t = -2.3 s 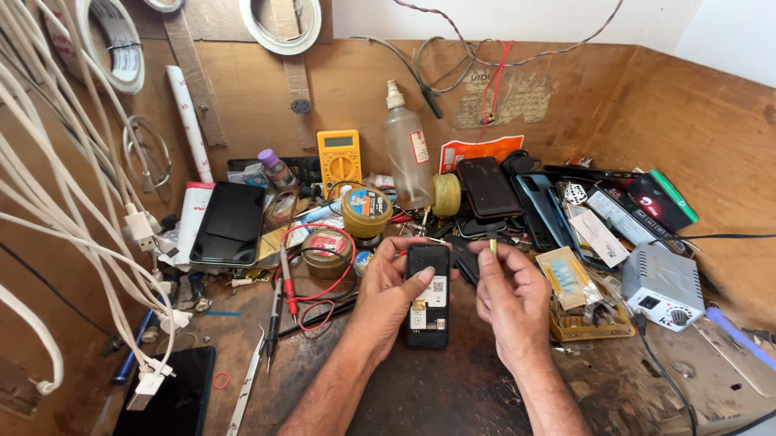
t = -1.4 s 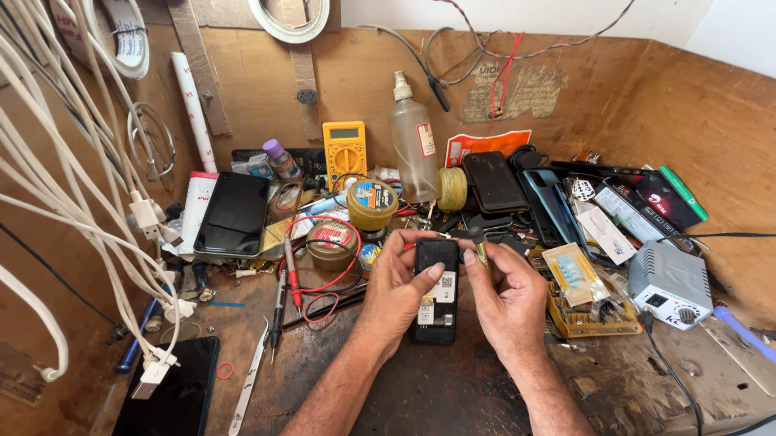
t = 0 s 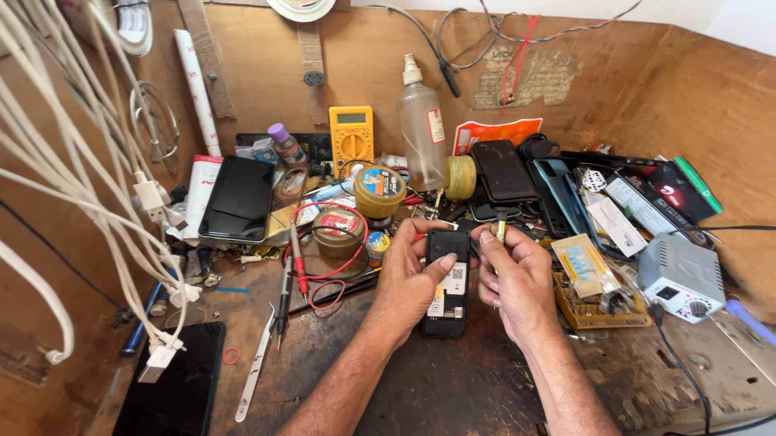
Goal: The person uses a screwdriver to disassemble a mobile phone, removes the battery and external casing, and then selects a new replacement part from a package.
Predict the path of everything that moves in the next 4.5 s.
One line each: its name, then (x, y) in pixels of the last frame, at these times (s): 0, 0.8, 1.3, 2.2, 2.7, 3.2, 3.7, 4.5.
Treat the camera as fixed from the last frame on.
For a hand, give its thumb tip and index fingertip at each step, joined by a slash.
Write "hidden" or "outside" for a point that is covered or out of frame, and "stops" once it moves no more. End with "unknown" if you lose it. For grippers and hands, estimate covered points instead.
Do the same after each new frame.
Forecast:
small black phone with open back: (447, 283) (468, 250) (437, 284) (438, 282) (434, 280) (436, 283) (433, 280) (430, 266)
gold precision screwdriver: (501, 233) (586, 234) (516, 238) (452, 266) (437, 262) (444, 267) (440, 264) (437, 251)
left hand: (456, 259)/(446, 228) (476, 253)/(473, 219) (410, 236)/(435, 223) (411, 240)/(434, 221) (412, 237)/(436, 220) (417, 232)/(443, 214) (414, 234)/(437, 222) (407, 224)/(427, 211)
right hand: (485, 236)/(473, 238) (568, 227)/(562, 218) (519, 225)/(523, 218) (454, 265)/(479, 222) (433, 268)/(446, 226) (436, 277)/(452, 224) (437, 273)/(449, 226) (424, 257)/(443, 208)

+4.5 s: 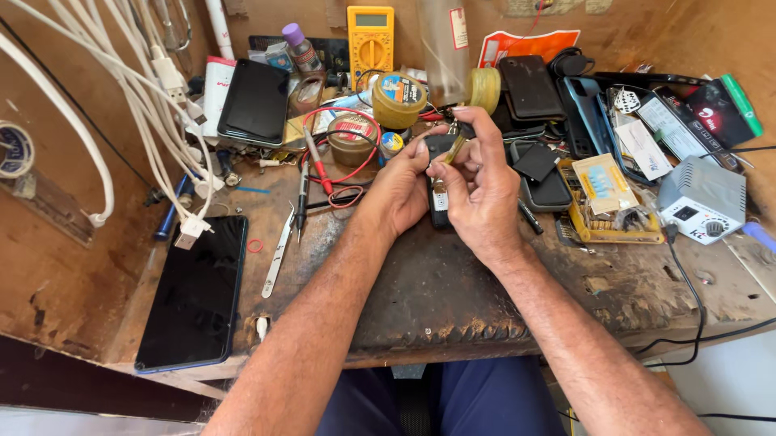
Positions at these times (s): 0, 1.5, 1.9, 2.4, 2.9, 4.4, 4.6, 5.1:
gold precision screwdriver: (451, 154) (448, 150) (447, 148) (444, 159) (444, 153) (446, 164) (451, 159) (488, 161)
right hand: (437, 162)/(463, 107) (435, 161)/(463, 105) (435, 162)/(456, 112) (452, 150)/(456, 113) (442, 160)/(450, 113) (446, 149)/(454, 111) (459, 152)/(467, 104) (494, 162)/(527, 107)

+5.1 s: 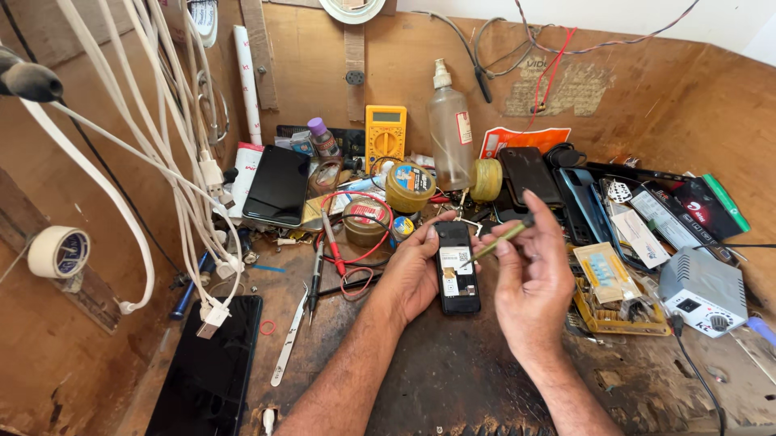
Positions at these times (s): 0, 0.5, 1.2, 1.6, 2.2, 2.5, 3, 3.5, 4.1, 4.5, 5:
gold precision screwdriver: (496, 243) (514, 248) (500, 248) (501, 249) (498, 252) (503, 248) (500, 245) (511, 245) (507, 250) (498, 250) (494, 248)
right hand: (502, 243)/(529, 195) (519, 249)/(546, 209) (495, 250)/(520, 215) (500, 251)/(525, 209) (496, 254)/(516, 215) (487, 253)/(514, 214) (500, 242)/(524, 204) (518, 244)/(542, 203) (511, 252)/(531, 216) (496, 253)/(514, 220) (498, 251)/(513, 209)

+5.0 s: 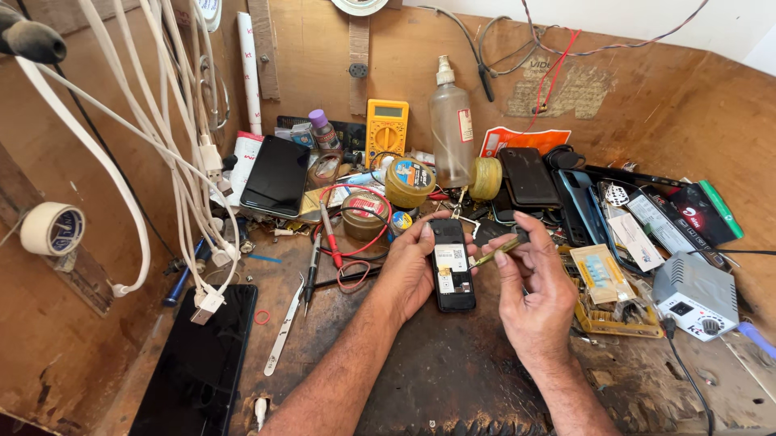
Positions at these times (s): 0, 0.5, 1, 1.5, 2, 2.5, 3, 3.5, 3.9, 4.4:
gold precision screwdriver: (496, 251) (491, 250) (493, 247) (492, 245) (492, 244) (495, 247) (493, 244) (498, 245) (498, 246) (518, 247)
right hand: (500, 254)/(517, 212) (486, 254)/(509, 211) (500, 247)/(521, 206) (485, 250)/(510, 210) (492, 241)/(504, 210) (502, 243)/(501, 237) (490, 242)/(509, 207) (502, 241)/(518, 202) (505, 241)/(526, 200) (527, 244)/(558, 205)

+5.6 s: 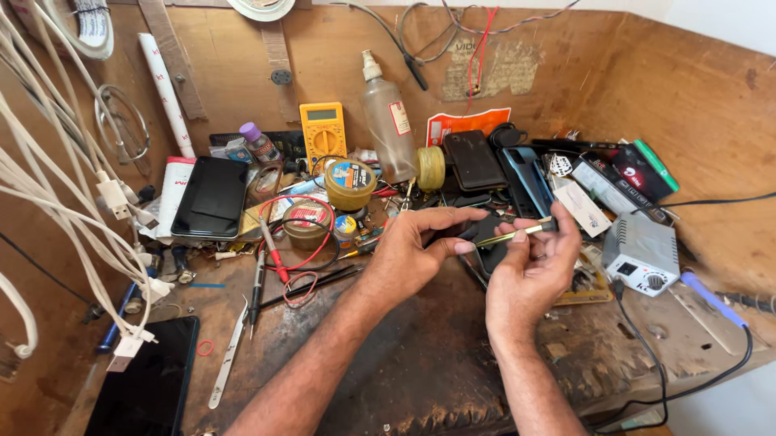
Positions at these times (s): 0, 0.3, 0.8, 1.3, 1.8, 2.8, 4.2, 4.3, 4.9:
small black phone with open back: (444, 233) (444, 237) (439, 244) (413, 235) (404, 244) (399, 249) stops
gold precision screwdriver: (512, 235) (511, 235) (501, 231) (489, 235) (432, 260) (457, 240) (408, 242) (406, 242) (396, 241)
left hand: (468, 248)/(480, 213) (461, 253)/(475, 221) (457, 259)/(473, 230) (387, 206)/(399, 184) (374, 216)/(387, 193) (362, 215)/(386, 199) (369, 218)/(391, 199) stops
right hand: (522, 233)/(557, 205) (524, 230)/(559, 207) (508, 229)/(541, 201) (503, 227)/(530, 199) (408, 257)/(409, 253) (453, 224)/(455, 219) (416, 241)/(432, 215) (411, 241)/(429, 214) (399, 245)/(410, 203)

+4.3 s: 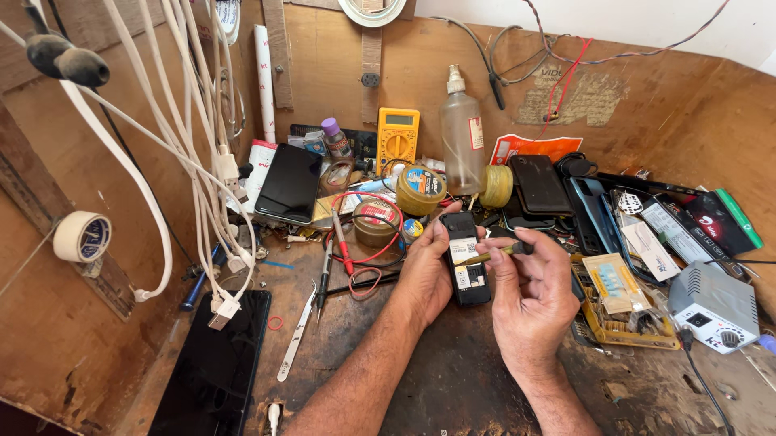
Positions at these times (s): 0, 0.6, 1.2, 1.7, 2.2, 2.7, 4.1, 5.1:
right hand: (495, 254)/(521, 229) (481, 255)/(502, 214) (476, 252)/(499, 214) (474, 252)/(494, 216) (491, 252)/(508, 213) (485, 254)/(500, 214) (488, 253)/(507, 214) (481, 254)/(505, 222)

